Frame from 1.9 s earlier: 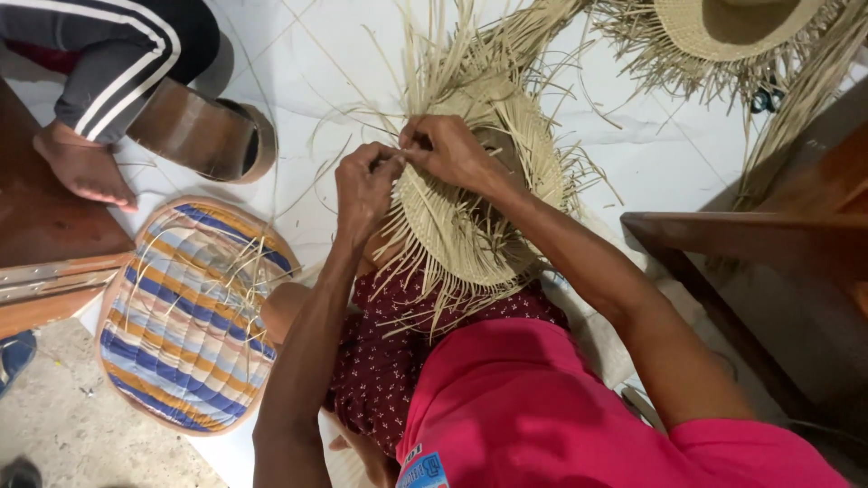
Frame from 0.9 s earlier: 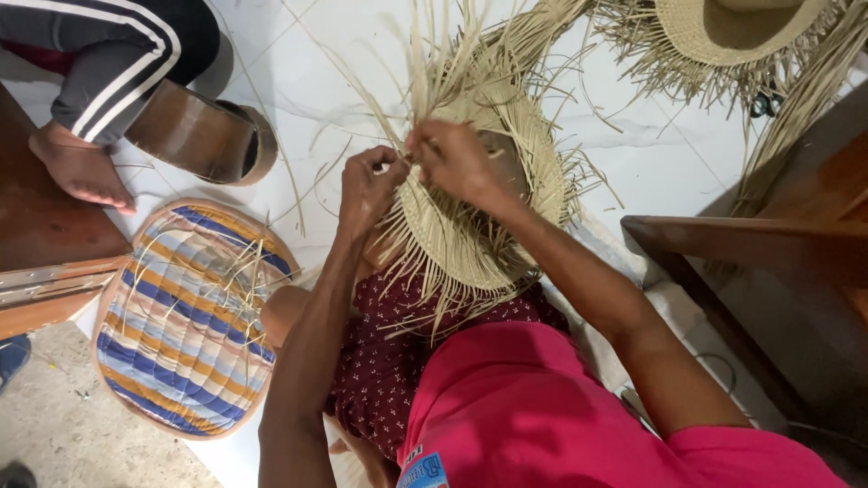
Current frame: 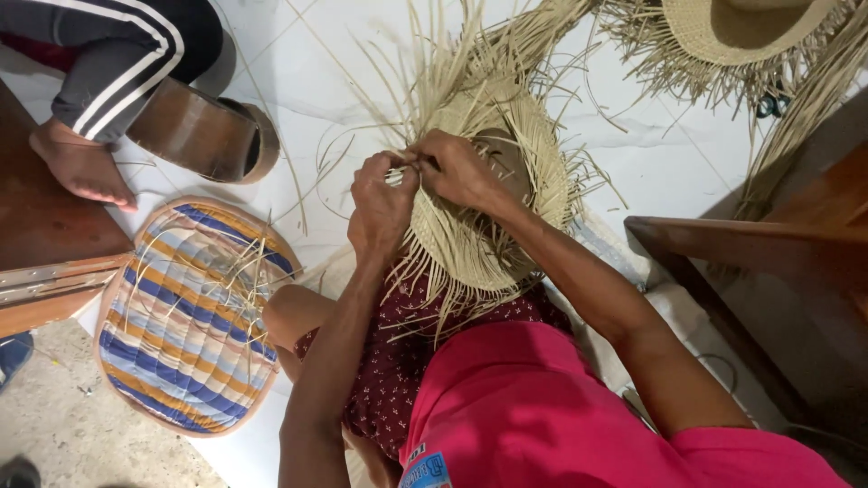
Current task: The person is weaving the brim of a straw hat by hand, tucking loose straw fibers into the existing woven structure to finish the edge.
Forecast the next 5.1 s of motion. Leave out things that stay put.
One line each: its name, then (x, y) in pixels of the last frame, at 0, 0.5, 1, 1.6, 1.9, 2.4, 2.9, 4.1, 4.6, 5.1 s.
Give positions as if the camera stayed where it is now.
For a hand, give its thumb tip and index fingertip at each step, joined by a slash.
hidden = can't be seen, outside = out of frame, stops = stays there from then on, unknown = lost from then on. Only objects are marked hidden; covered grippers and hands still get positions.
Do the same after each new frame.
left hand: (416, 163)/(410, 161) (406, 168)/(391, 166) (404, 167)/(406, 163) (400, 158)/(400, 149) (406, 156)/(402, 153) (399, 160)/(403, 160) (406, 163)/(406, 167) (417, 161)/(410, 159) (410, 148)/(404, 159) (399, 156)/(398, 163)
right hand: (422, 167)/(415, 158) (416, 186)/(425, 181) (421, 152)/(429, 149) (408, 154)/(416, 141) (405, 150)/(409, 145) (419, 173)/(422, 172) (416, 92)/(414, 106) (434, 159)/(419, 155) (402, 186)/(390, 182) (407, 174)/(423, 166)

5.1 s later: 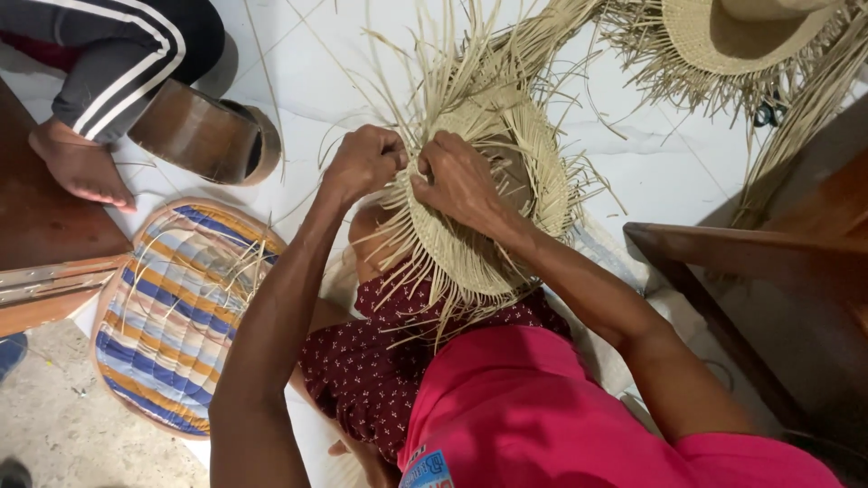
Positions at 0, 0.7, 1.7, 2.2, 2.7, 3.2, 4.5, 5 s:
left hand: (404, 161)/(403, 168) (404, 162)/(407, 159) (406, 158)/(407, 161) (400, 164)/(404, 167) (396, 163)/(402, 157) (396, 155)/(399, 162) (417, 160)/(414, 170) (421, 157)/(421, 163)
right hand: (412, 179)/(428, 171) (427, 154)/(434, 153) (429, 140)/(440, 141) (425, 170)/(421, 165) (413, 167)/(413, 158) (411, 157)/(410, 154) (421, 145)/(419, 156) (430, 143)/(432, 137)

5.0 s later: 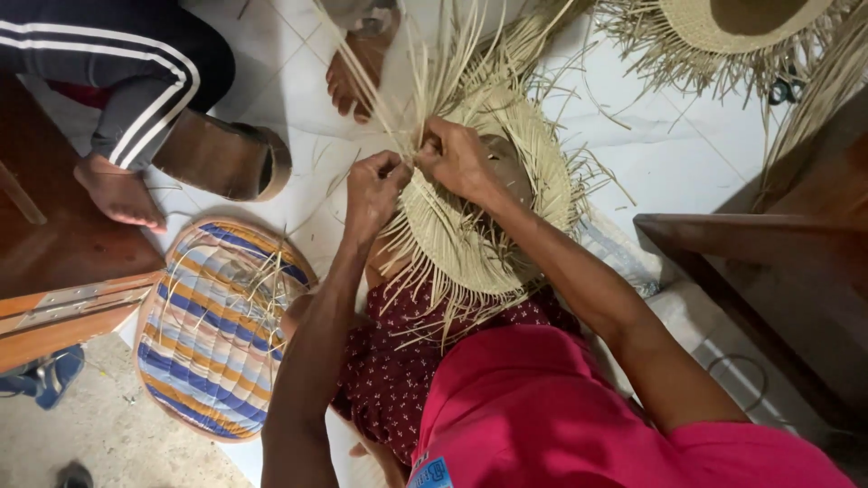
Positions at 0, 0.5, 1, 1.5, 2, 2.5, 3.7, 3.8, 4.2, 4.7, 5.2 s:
unfinished straw hat with long loose fibers: (487, 190) (490, 188) (492, 187) (488, 199) (486, 165) (470, 124) (507, 150) (507, 161) (516, 177) (490, 187) (479, 187)
left hand: (409, 169)/(411, 175) (409, 164)/(413, 170) (412, 162)/(408, 175) (405, 223)/(394, 231) (428, 239)/(402, 216) (442, 276)/(432, 230) (506, 190)/(519, 192) (506, 191)/(517, 192) (460, 194)/(461, 190) (263, 340)/(271, 328) (436, 239)/(441, 231)
right hand: (419, 154)/(421, 148) (408, 158)/(418, 151) (451, 198)/(431, 193) (510, 168)/(518, 150) (501, 161)/(475, 104) (476, 111)/(474, 67) (506, 115)/(498, 105) (507, 136)/(506, 124) (508, 162)/(510, 130) (540, 177)/(516, 170) (461, 226)/(447, 243)

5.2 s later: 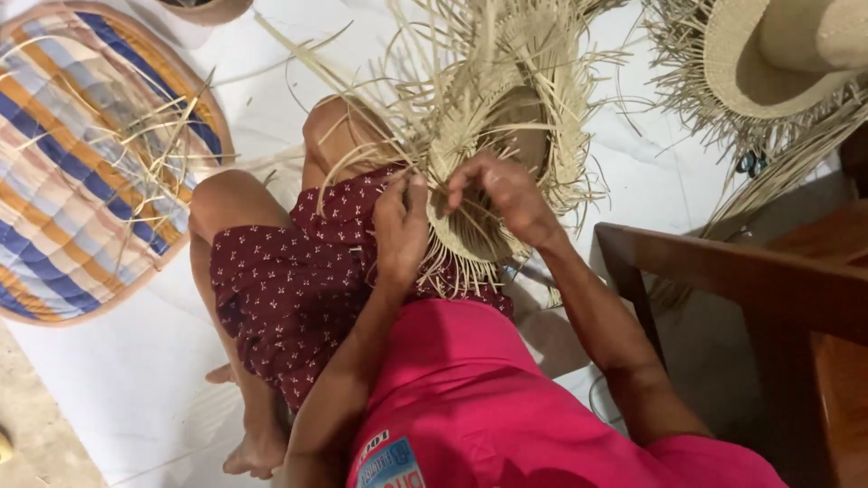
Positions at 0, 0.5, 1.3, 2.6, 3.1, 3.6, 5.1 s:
left hand: (423, 181)/(420, 176) (428, 170)/(419, 169) (433, 165)/(422, 158) (421, 175)/(419, 175) (421, 174)/(424, 166) (425, 166)/(428, 166) (418, 168)/(421, 164)
right hand: (489, 176)/(447, 189) (655, 145)/(614, 167) (486, 201)/(460, 205) (427, 198)/(428, 196) (441, 189)/(450, 180) (444, 186)/(448, 183) (427, 161)/(424, 162)

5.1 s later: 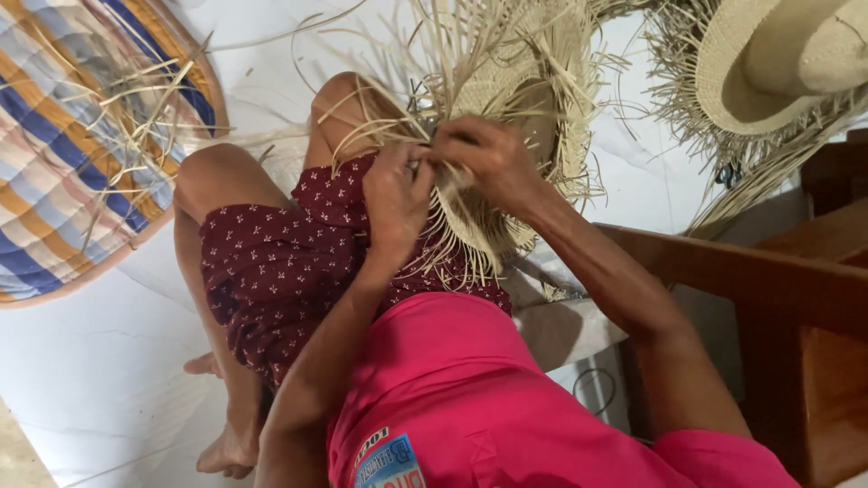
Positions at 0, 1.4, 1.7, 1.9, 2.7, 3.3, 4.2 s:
unfinished straw hat with long loose fibers: (510, 136) (521, 134) (525, 135) (524, 136) (526, 139) (527, 139) (517, 139)
left hand: (431, 158)/(434, 155) (445, 149)/(445, 155) (441, 156)/(442, 154) (443, 160)/(441, 156) (449, 155)/(449, 160) (456, 148)/(411, 125) (425, 158)/(428, 158)
right hand: (440, 153)/(437, 153) (472, 185)/(458, 176) (449, 144)/(452, 146) (459, 119)/(467, 122) (464, 158)/(459, 158) (463, 161)/(456, 149) (447, 162)/(453, 158)

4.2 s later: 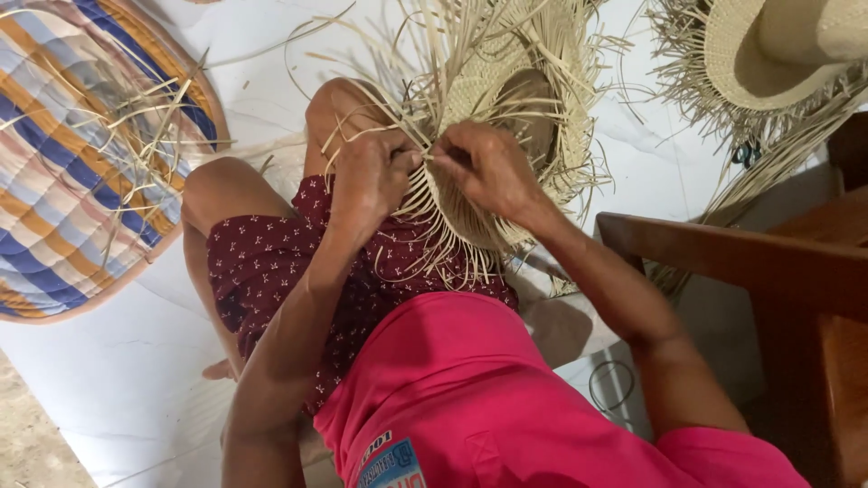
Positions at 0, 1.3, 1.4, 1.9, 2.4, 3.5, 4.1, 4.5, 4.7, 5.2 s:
left hand: (419, 161)/(422, 161) (421, 156)/(424, 153) (427, 158)/(424, 153) (424, 155)/(419, 157) (433, 145)/(433, 150) (423, 159)/(412, 159) (408, 158)/(412, 157) (416, 155)/(414, 160) stops
right hand: (442, 163)/(447, 159) (413, 140)/(424, 139) (419, 141)/(434, 136) (445, 154)/(433, 144) (446, 152)/(445, 142) (405, 205)/(389, 203) (428, 186)/(445, 172) (449, 117)/(457, 116) (438, 147)/(433, 145) (436, 157)/(434, 158)

